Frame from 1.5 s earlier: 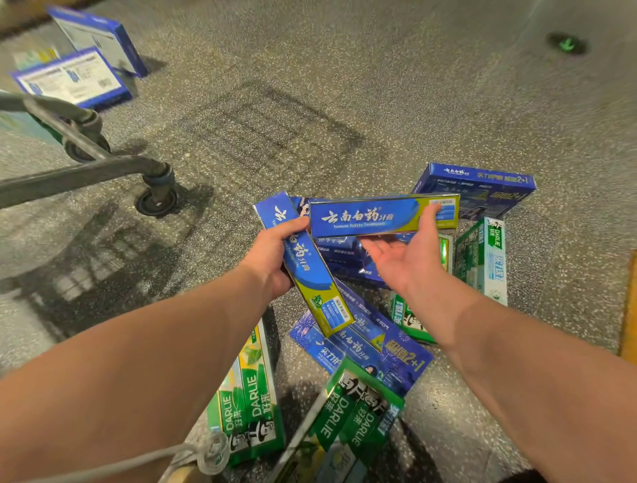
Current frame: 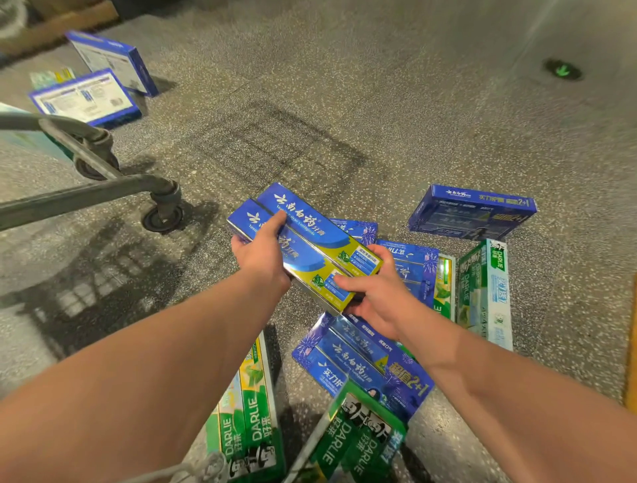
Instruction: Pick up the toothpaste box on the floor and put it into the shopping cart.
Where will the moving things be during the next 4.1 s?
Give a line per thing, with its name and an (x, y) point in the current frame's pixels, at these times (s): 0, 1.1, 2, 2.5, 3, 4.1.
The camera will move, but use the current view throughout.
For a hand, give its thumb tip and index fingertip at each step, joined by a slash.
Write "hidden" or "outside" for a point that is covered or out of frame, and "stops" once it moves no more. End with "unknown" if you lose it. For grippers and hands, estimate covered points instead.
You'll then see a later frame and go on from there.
blue and yellow toothpaste box: (291, 257) (326, 247) hidden hidden hidden outside
blue and yellow toothpaste box: (320, 229) (338, 199) hidden hidden hidden outside
left hand: (288, 215)/(255, 226) (258, 176)/(266, 193) unknown
right hand: (332, 286)/(357, 249) (383, 254)/(394, 201) unknown

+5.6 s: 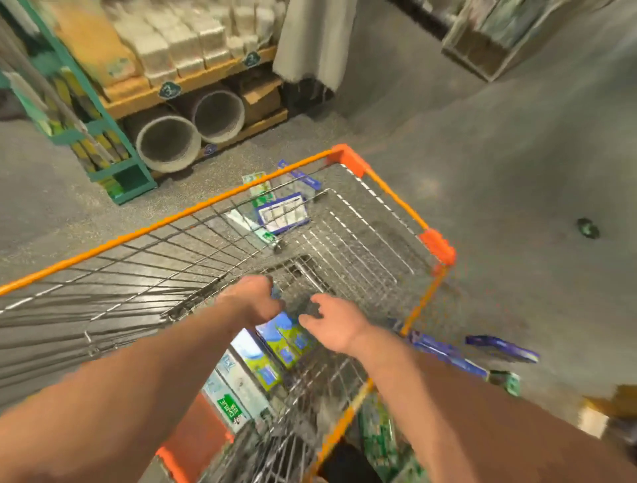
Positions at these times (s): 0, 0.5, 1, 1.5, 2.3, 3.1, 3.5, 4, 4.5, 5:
green Darlie toothpaste box: (378, 433) (378, 433) (378, 433) (378, 433) (378, 433) (378, 433) (379, 435) (378, 434) (383, 428) (408, 447)
green Darlie toothpaste box: outside outside outside outside outside outside outside outside outside (452, 480)
left hand: (288, 303)/(271, 296) (468, 384)/(425, 333) outside outside outside/(525, 452) (401, 453)/(407, 437) (383, 450)/(395, 441) (384, 445)/(395, 437) (387, 442)/(398, 438) (416, 453)/(425, 457)
right hand: (302, 316)/(313, 306) (526, 427)/(527, 372) outside outside outside/(555, 467) (436, 447)/(439, 424) (441, 473)/(425, 442) (447, 463)/(432, 440) (438, 460)/(434, 429) (425, 429)/(428, 412)

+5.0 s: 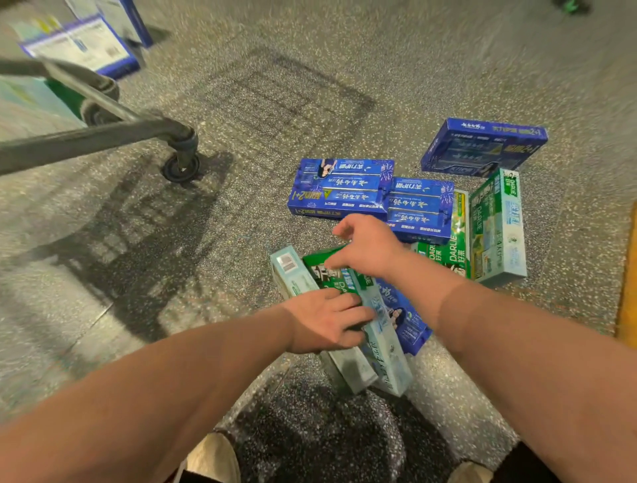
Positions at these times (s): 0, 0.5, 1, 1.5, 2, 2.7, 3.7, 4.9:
green Darlie toothpaste box: (318, 321) (314, 319) (292, 310) (276, 267) (307, 248) (319, 257) (338, 269) hidden
green Darlie toothpaste box: (366, 319) (364, 321) (349, 328) (353, 293) (356, 233) (353, 228) (344, 241) hidden
left hand: (337, 328)/(353, 328) (324, 327)/(350, 321) (298, 334)/(322, 310) (294, 265)/(302, 248) (279, 234)/(285, 220) (284, 206)/(290, 216) (329, 283)/(323, 227) unknown
right hand: (329, 268)/(335, 237) (323, 269)/(318, 257) (362, 353)/(354, 320) (368, 312)/(364, 279) (359, 268)/(349, 236) (321, 257)/(342, 223) (343, 295)/(354, 222) unknown

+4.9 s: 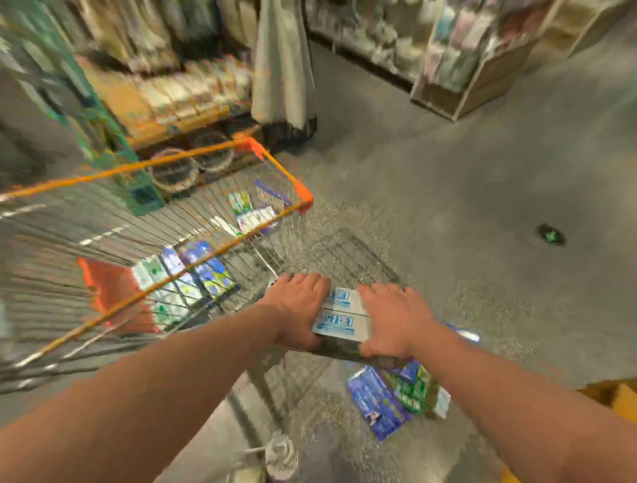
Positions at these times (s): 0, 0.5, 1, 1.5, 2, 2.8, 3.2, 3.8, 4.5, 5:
green Darlie toothpaste box: (338, 326) (167, 178) (163, 133) (217, 199) (216, 241) (211, 230) (191, 206) hidden hidden hidden
green Darlie toothpaste box: (343, 300) (174, 138) (168, 112) (226, 188) (227, 232) (219, 224) (202, 201) hidden hidden hidden
left hand: (332, 341)/(326, 283) (187, 209)/(189, 140) (173, 159)/(171, 114) (214, 204)/(224, 182) (217, 236)/(229, 227) (212, 238)/(228, 212) (218, 180)/(228, 170) (343, 241)/(353, 215) (408, 325)/(409, 308) (391, 356)/(392, 342)
right hand: (358, 347)/(358, 291) (214, 213)/(233, 148) (185, 161)/(202, 120) (226, 215)/(242, 192) (242, 243)/(237, 240) (225, 231)/(238, 220) (235, 180)/(256, 172) (368, 240)/(392, 224) (437, 334)/(453, 325) (413, 372)/(422, 364)

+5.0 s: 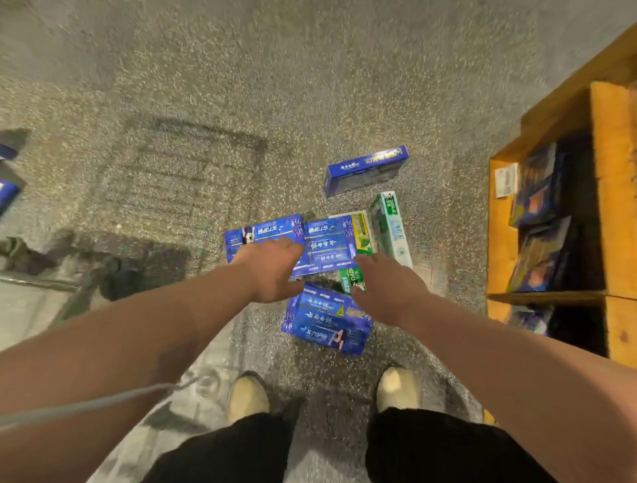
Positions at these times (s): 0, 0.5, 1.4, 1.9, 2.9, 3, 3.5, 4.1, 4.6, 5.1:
wide blue toothpaste multipack: (265, 239) (265, 239) (265, 245) (267, 243) (252, 279) (254, 278) (284, 251) (289, 246) (290, 244) (293, 236)
wide blue toothpaste multipack: (327, 320) (327, 320) (325, 321) (305, 289) (281, 289) (282, 287) (287, 270) (290, 268) (292, 258) (295, 253)
left hand: (304, 284)/(294, 258) (305, 275)/(305, 255) (287, 279)/(286, 233) (279, 270)/(287, 233) (268, 292)/(277, 268) (275, 300)/(282, 264) (282, 284)/(287, 247) (283, 282)/(286, 247) (280, 278)/(292, 239) (276, 266)/(274, 237)
right hand: (350, 285)/(357, 258) (321, 297)/(325, 283) (327, 318)/(328, 297) (308, 297)/(308, 285) (277, 286)/(266, 266) (282, 285)/(268, 261) (285, 284)/(280, 250) (305, 275)/(290, 236) (296, 274)/(300, 242) (295, 272)/(311, 235)

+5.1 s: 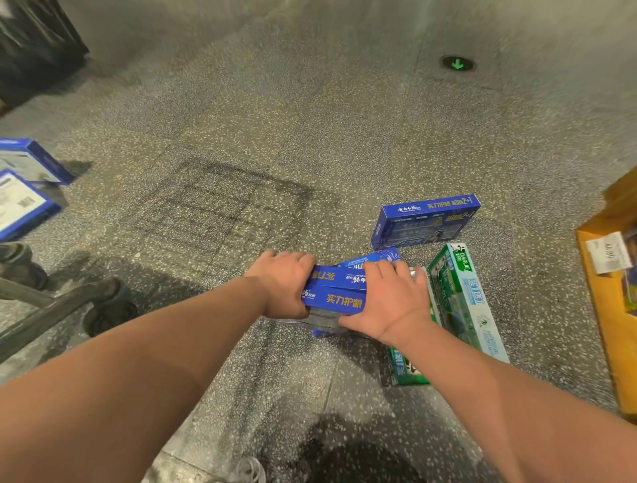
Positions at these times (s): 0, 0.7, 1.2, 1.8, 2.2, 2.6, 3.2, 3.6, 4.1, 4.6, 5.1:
wide blue toothpaste multipack: (335, 277) (326, 283) (327, 288) (325, 279) (269, 59) hidden hidden hidden hidden outside outside
wide blue toothpaste multipack: (335, 302) (326, 308) (327, 311) (328, 304) (276, 127) hidden hidden hidden hidden outside outside
left hand: (310, 309)/(312, 271) (309, 316)/(309, 259) (320, 330)/(304, 278) (321, 321)/(309, 265) (224, 134)/(225, 70) unknown
right hand: (336, 319)/(362, 272) (347, 323)/(347, 265) (337, 331)/(344, 270) (341, 315)/(344, 254) (315, 153)/(322, 22) unknown

